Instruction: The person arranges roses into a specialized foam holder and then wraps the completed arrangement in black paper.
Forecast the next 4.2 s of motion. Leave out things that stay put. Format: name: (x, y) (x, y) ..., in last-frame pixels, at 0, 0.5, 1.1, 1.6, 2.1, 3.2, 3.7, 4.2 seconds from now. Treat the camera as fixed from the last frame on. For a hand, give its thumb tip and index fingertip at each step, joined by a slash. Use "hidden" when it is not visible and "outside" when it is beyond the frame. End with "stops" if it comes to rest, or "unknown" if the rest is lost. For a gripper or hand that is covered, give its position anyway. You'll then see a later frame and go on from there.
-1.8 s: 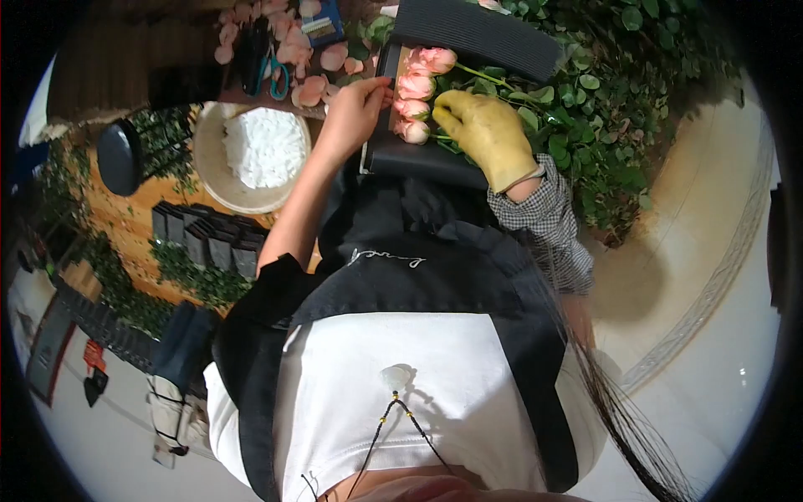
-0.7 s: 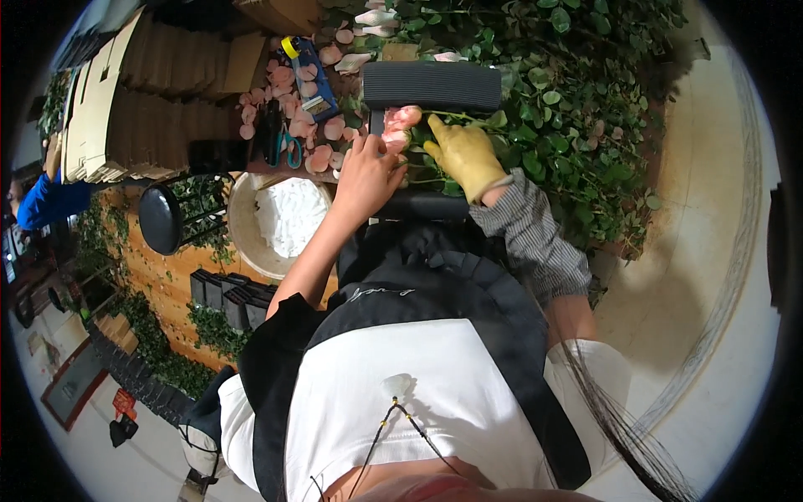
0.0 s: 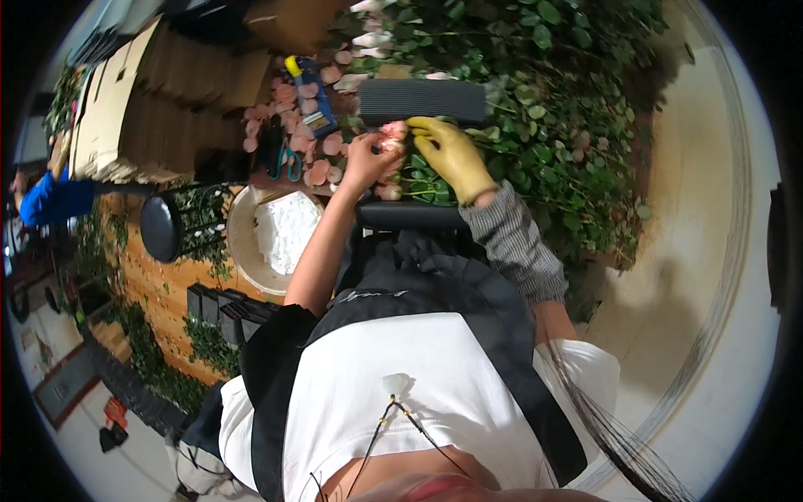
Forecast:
black corrugated wrapping sheet: (420, 148) (420, 148) (448, 171) (401, 161) (406, 160) (428, 150) stops
small brown cardboard piece: hidden hidden hidden hidden (251, 80) (388, 162) (395, 155) (396, 157)
pink rose with leafy stem: (390, 147) (369, 144) hidden hidden hidden hidden hidden hidden
left hand: (396, 149)/(381, 140) (381, 145)/(368, 142) (375, 167)/(370, 136) (253, 125)/(254, 126) (262, 91)/(259, 90) (379, 168)/(363, 161) (390, 211)/(392, 182) (404, 215)/(398, 185)
right hand: (418, 140)/(412, 124) (400, 143)/(398, 133) (502, 259)/(457, 197) (417, 168)/(405, 125) (422, 171)/(408, 127) (401, 166)/(399, 142) (509, 170)/(516, 152) (515, 125)/(513, 107)

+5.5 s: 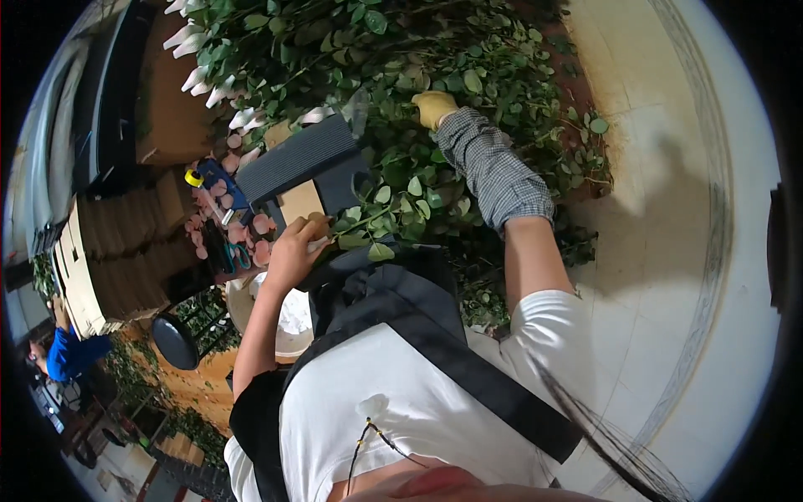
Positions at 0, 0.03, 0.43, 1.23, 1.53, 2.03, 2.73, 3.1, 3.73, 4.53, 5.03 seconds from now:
pink rose with leafy stem: hidden hidden (292, 165) (306, 236) stops
pink rose with leafy stem: hidden hidden hidden hidden hidden (291, 95) (291, 125) (316, 86) (351, 98) stops
pink rose with leafy stem: hidden hidden hidden hidden hidden hidden hidden hidden (259, 106) (286, 176) (304, 217)
white mesh bud sleeve: hidden hidden (285, 170) (305, 237) hidden hidden hidden hidden hidden hidden (308, 233)
white mesh bud sleeve: hidden hidden hidden hidden hidden hidden hidden hidden (253, 110) (283, 178) (303, 217)
left hand: (324, 242)/(321, 222) (325, 243)/(324, 221) (322, 243)/(317, 227) (317, 246)/(308, 222) (307, 235)/(304, 224) (321, 233)/(317, 220) (319, 231)/(316, 218) (315, 234)/(312, 222) (318, 233)/(315, 220) (315, 230)/(306, 202) (320, 231)/(304, 201)
right hand: (421, 103)/(416, 88) (422, 102)/(419, 90) (444, 106)/(427, 94) (409, 134)/(400, 110) (402, 97)/(396, 92) (429, 45)/(418, 31) (426, 94)/(417, 86) (431, 43)/(436, 39) (431, 70)/(407, 51) (341, 207)/(315, 194) (507, 105)/(489, 89)

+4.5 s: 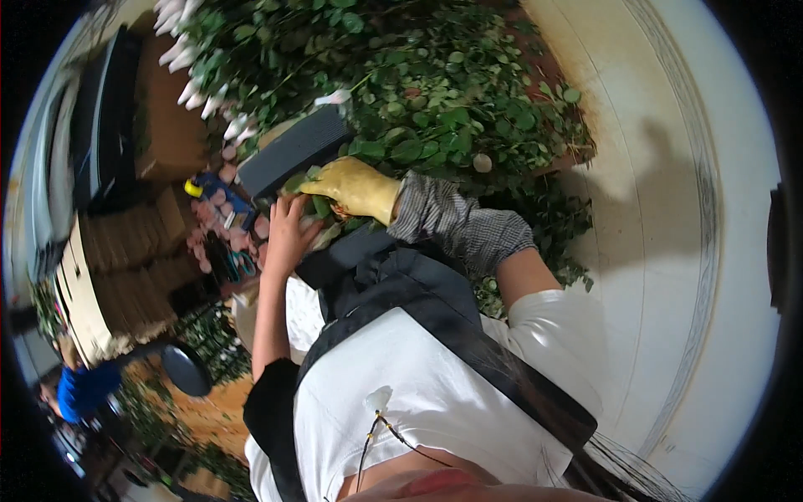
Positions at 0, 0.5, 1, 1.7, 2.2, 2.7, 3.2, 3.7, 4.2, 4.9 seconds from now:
pink rose with leafy stem: (336, 98) (336, 98) (336, 98) (336, 98) (336, 98) (336, 98) (336, 98) (336, 98) (336, 98) (287, 67)
pink rose with leafy stem: (284, 169) (305, 207) stops
pink rose with leafy stem: hidden hidden hidden hidden hidden hidden (240, 198) (281, 195) (294, 191) (292, 192)
white mesh bud sleeve: (281, 171) (304, 207) stops
white mesh bud sleeve: hidden hidden hidden hidden hidden hidden (236, 201) (278, 197) (292, 191) (291, 191)
right hand: (339, 196)/(314, 186) (479, 77)/(461, 68) (435, 170)/(414, 136) (430, 189)/(420, 155) (420, 149)/(414, 125) (321, 60)/(313, 52) (423, 118)/(414, 114) (421, 154)/(418, 150) (407, 140)/(405, 135) (410, 25)/(404, 19)

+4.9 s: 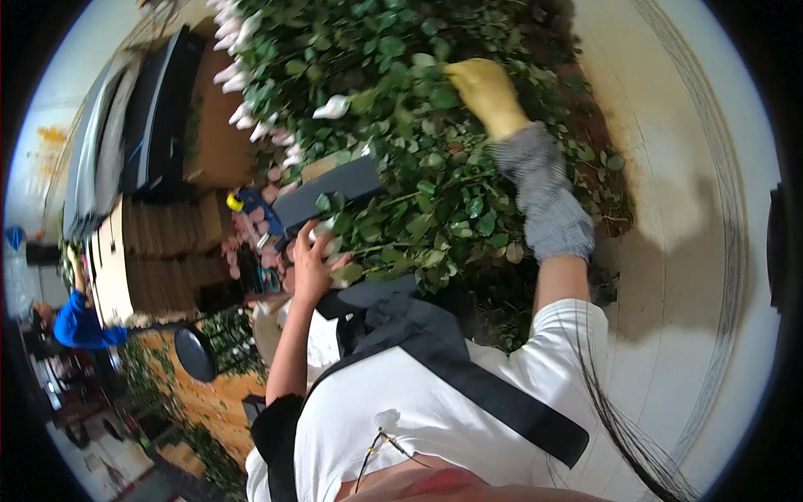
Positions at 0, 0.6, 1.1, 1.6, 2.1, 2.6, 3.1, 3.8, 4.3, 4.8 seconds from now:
pink rose with leafy stem: (334, 108) (319, 214) (308, 126) (343, 154) stops
right hand: (456, 80)/(451, 74) (427, 190)/(423, 186) (433, 133)/(427, 115) (413, 74)/(418, 66) (381, 58)/(381, 54) (366, 61)/(358, 52) (367, 98)/(356, 82) (401, 48)/(400, 50) (359, 93)/(355, 71) (422, 49)/(421, 49)

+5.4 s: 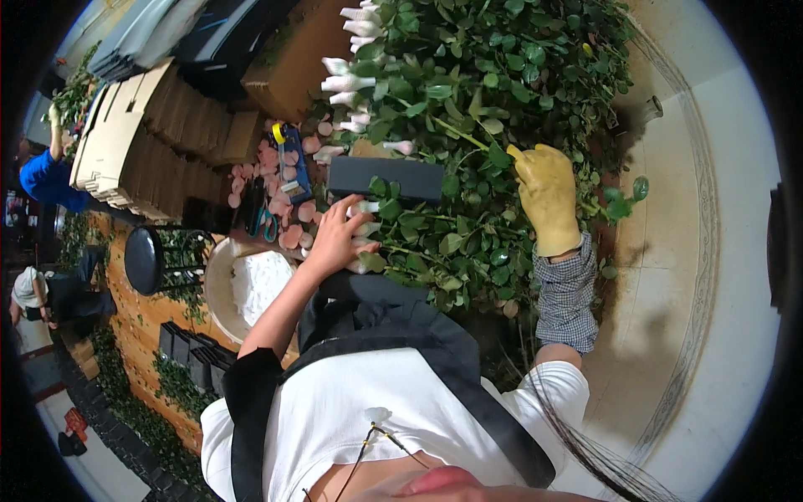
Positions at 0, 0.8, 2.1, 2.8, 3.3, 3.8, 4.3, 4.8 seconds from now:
pink rose with leafy stem: hidden hidden (348, 250) (360, 263) (369, 262) (352, 259) stops
pink rose with leafy stem: (346, 83) (373, 195) (357, 196) stops
white mesh bud sleeve: hidden hidden (346, 247) (345, 262) (357, 261) (272, 258) hidden hidden
white mesh bud sleeve: (363, 243) (363, 243) (363, 243) (363, 243) (363, 243) (363, 243) (331, 236) hidden
white mesh bud sleeve: (343, 83) (369, 195) (353, 197) stops
left hand: (374, 245)/(370, 218) (377, 248)/(373, 221) (339, 257)/(325, 256) (307, 245)/(305, 260) (339, 266)/(331, 257) (269, 246)/(268, 252) (315, 233)/(316, 233) (360, 229)/(352, 223)
right hand: (522, 169)/(512, 152) (558, 268)/(558, 266) (377, 263)/(376, 258) (404, 268)/(399, 263) (399, 267)/(402, 262) (374, 257)/(381, 247) (397, 249)/(397, 243) (400, 229)/(407, 227)

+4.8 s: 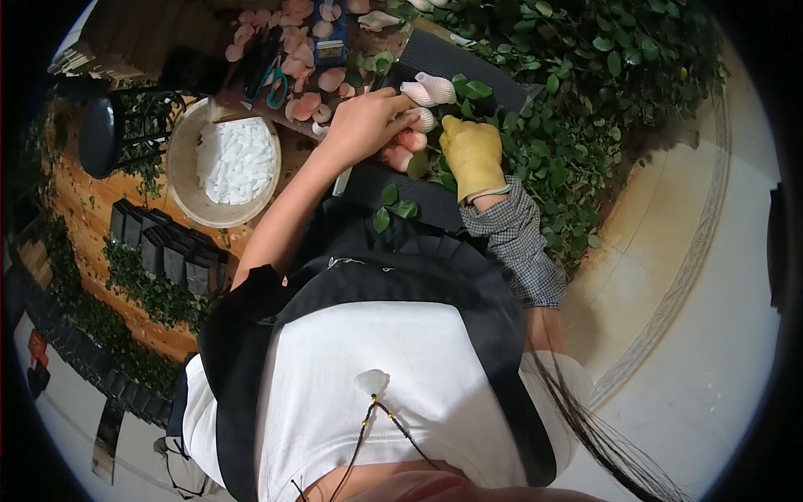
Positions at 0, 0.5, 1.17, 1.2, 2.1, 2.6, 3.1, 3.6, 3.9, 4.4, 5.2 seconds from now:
pink rose with leafy stem: (398, 157) (398, 157) (398, 157) (398, 157) (398, 157) (401, 157) (459, 166) (490, 185) (488, 183) (474, 186) (473, 186)
white mesh bud sleeve: (419, 119) (338, 154) hidden hidden hidden hidden hidden hidden hidden hidden hidden
white mesh bud sleeve: (417, 93) (417, 93) (308, 62) (316, 77) hidden hidden hidden hidden hidden hidden hidden
white mesh bud sleeve: (437, 88) (437, 88) (437, 88) (437, 88) (206, 173) hidden hidden hidden hidden hidden hidden
left hand: (409, 120)/(397, 110) (374, 108)/(366, 107) (317, 70)/(315, 76) (310, 70)/(307, 74) (186, 147)/(177, 146) (368, 142)/(370, 136) (442, 178)/(451, 137) (460, 160)/(470, 152) (466, 172)/(476, 169) (455, 187)/(457, 177) (455, 187)/(461, 175)
right hand: (441, 131)/(450, 131) (446, 122)/(460, 127) (452, 117)/(459, 120) (451, 117)/(458, 120) (437, 176)/(430, 148) (424, 177)/(440, 178) (452, 187)/(459, 178) (465, 193)/(471, 175) (468, 193)/(473, 178) (462, 194)/(465, 177) (469, 200)/(468, 178)

